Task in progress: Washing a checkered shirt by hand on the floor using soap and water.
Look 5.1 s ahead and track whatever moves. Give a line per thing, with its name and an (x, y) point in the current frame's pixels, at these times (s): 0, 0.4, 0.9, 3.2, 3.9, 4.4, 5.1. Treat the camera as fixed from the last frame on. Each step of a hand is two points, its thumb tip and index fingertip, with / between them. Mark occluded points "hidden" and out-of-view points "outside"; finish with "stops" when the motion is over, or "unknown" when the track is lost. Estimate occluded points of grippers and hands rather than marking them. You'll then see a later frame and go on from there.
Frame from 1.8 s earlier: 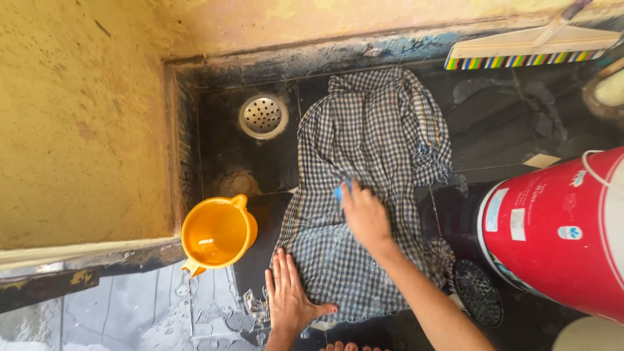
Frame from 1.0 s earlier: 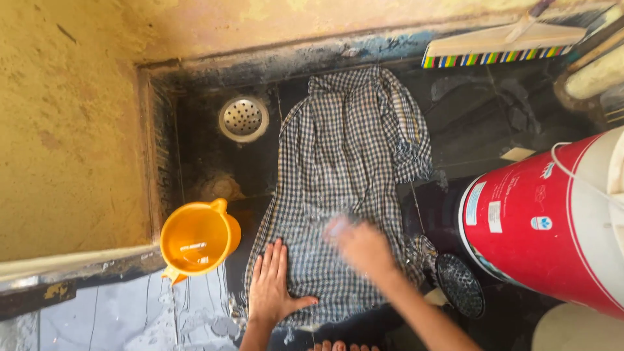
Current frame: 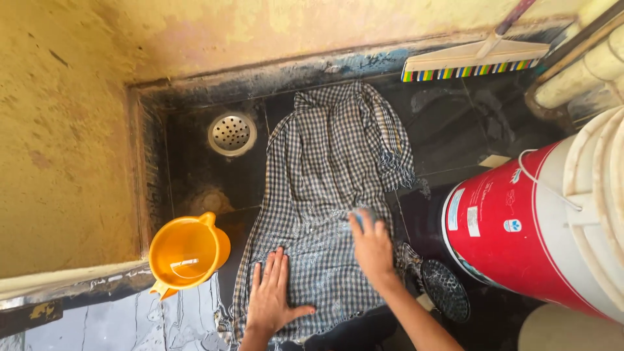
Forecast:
blue soap bar: (362, 216) (360, 212) (330, 247) (342, 242) (318, 245) (340, 231) (327, 242)
left hand: (317, 312)/(281, 255) (323, 288)/(304, 246) (314, 267)/(311, 251) (311, 274)/(301, 253) (312, 256)/(303, 231) (316, 280)/(303, 247) (329, 292)/(307, 230)
right hand: (360, 236)/(344, 218) (368, 228)/(352, 210) (342, 258)/(324, 244) (336, 260)/(333, 245) (332, 262)/(313, 251) (333, 244)/(324, 235) (339, 248)/(320, 243)

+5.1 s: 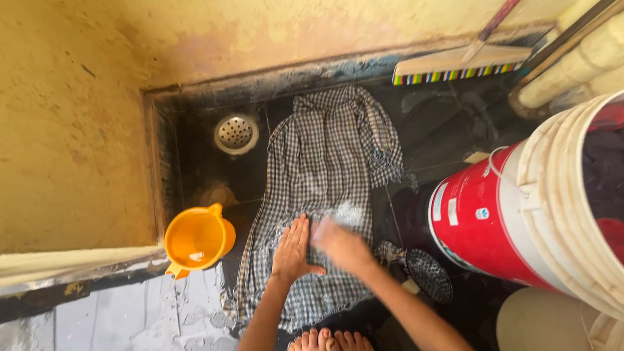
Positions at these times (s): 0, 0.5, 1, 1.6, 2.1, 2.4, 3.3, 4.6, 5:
checkered shirt: (317, 200) (319, 200) (318, 203) (324, 192) (324, 191) (318, 188) (318, 184) (330, 193) (330, 191)
blue soap bar: (321, 230) (344, 206) (328, 220) (363, 208) (358, 214) (352, 213) hidden hidden (354, 219)
left hand: (323, 276)/(303, 220) (323, 277)/(305, 218) (316, 278)/(294, 219) (338, 255)/(350, 248) (305, 237)/(315, 236) (306, 232)/(303, 222) (297, 225)/(299, 222) (359, 248)/(355, 215) (347, 274)/(327, 225)
right hand: (332, 236)/(315, 231) (336, 219)/(328, 208) (335, 225)/(328, 218) (357, 208)/(357, 199) (348, 211)/(344, 208) (348, 212)/(346, 207) (336, 201)/(335, 195) (355, 223)/(368, 207) (359, 228)/(353, 218)

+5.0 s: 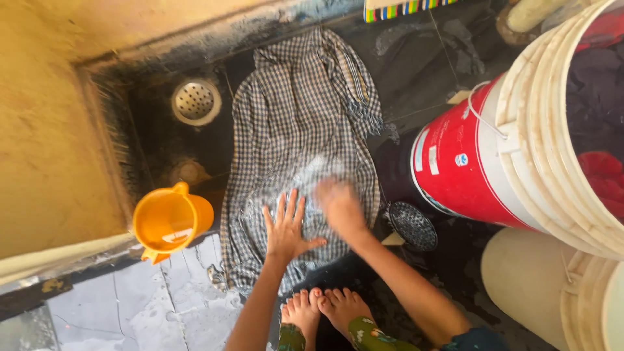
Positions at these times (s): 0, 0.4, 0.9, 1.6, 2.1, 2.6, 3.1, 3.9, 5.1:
checkered shirt: (300, 161) (294, 164) (295, 172) (290, 168) (276, 169) stops
blue soap bar: (329, 187) (315, 197) (303, 216) (308, 198) (300, 205) stops
orange plastic mug: (171, 219) (171, 219) (171, 219) (171, 219) (171, 219) (171, 219) (162, 216) (194, 202) (271, 199)
left hand: (326, 244)/(301, 197) (326, 247)/(290, 200) (324, 254)/(291, 204) (320, 257)/(283, 206) (267, 220)/(250, 199) (170, 247)/(140, 232) (180, 241)/(170, 221) (201, 231)/(203, 231) (250, 212)/(252, 213)
right hand: (335, 196)/(327, 186) (331, 197)/(309, 186) (307, 209)/(301, 200) (315, 205)/(305, 195) (258, 216)/(251, 189) (172, 256)/(151, 223) (190, 228)/(192, 227) (232, 197)/(210, 189) (297, 154)/(290, 152)

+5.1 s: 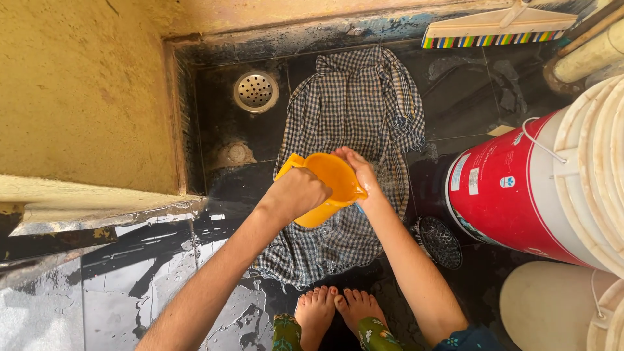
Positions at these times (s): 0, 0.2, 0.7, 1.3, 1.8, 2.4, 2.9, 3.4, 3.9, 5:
checkered shirt: (346, 141) (346, 141) (346, 141) (346, 141) (346, 141) (337, 157) (347, 149) (346, 157) (343, 150) (343, 160)
blue soap bar: (360, 207) (360, 207) (360, 207) (360, 207) (360, 207) (349, 182) (362, 162) (359, 163) (352, 167) hidden
orange plastic mug: (326, 185) (327, 177) (292, 160) (209, 175) (220, 176) stops
left hand: (309, 192)/(310, 193) (305, 196)/(305, 198) (279, 188)/(281, 187) (215, 200)/(217, 202) (247, 182)/(237, 161) (334, 212)/(324, 187) (321, 212)/(307, 189) (321, 213)/(308, 188) (324, 210)/(311, 185) (298, 198)/(298, 196)
right hand: (348, 151)/(341, 149) (352, 145)/(343, 135) (321, 139)/(310, 130) (278, 159)/(273, 145) (254, 182)/(243, 160) (350, 194)/(340, 176) (352, 175)/(343, 168) (360, 174)/(348, 166) (350, 173)/(348, 170) (383, 199)/(373, 186)

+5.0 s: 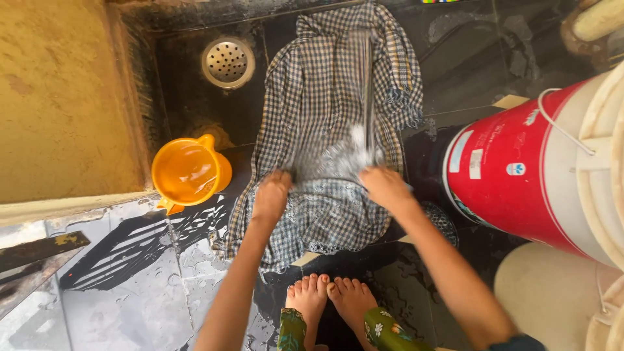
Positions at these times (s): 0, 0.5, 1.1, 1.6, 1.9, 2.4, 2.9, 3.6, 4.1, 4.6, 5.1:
checkered shirt: (330, 141) (326, 141) (331, 142) (326, 143) (322, 152) (325, 144) (327, 150) (320, 154) (326, 149) stops
blue soap bar: hidden hidden (311, 150) (290, 158) (297, 148) (322, 124) (311, 139) (274, 206) (268, 194) (279, 161) (276, 146)
left hand: (282, 183)/(282, 180) (326, 219)/(293, 173) (314, 221)/(271, 180) (311, 226)/(272, 179) (309, 228)/(266, 184) (309, 222)/(260, 180) (309, 226)/(259, 182) (299, 224)/(258, 188) (301, 226)/(256, 187) (303, 225)/(255, 186) (303, 224)/(251, 186)
right hand: (376, 181)/(365, 167) (310, 171)/(308, 185) (324, 159)/(307, 147) (284, 178)/(287, 167) (299, 169)/(284, 169) (309, 132)/(316, 130) (315, 148)/(310, 143) (281, 232)/(272, 211) (279, 197)/(272, 191) (292, 162)/(280, 158) (291, 153)/(276, 147)

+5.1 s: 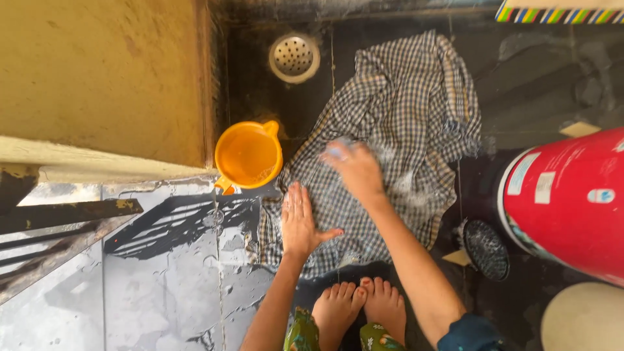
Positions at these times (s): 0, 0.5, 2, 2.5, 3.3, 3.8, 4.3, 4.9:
checkered shirt: (383, 158) (378, 163) (375, 164) (369, 163) (382, 163) (375, 165) (372, 160) (377, 174)
blue soap bar: (337, 150) (380, 169) (408, 188) (413, 187) (443, 206) (430, 202) (419, 187) (426, 196)
left hand: (342, 233)/(297, 188) (340, 235)/(296, 188) (344, 218)/(338, 192) (310, 186)/(319, 176) (310, 180)/(314, 175) (319, 180)/(315, 180) (327, 161)/(330, 153) (343, 166)/(337, 168)
right hand: (342, 161)/(328, 153) (390, 190)/(368, 162) (401, 201)/(400, 181) (415, 195)/(418, 180) (451, 168)/(448, 162) (425, 203)/(424, 200) (405, 165)/(408, 152) (410, 173)/(412, 172)

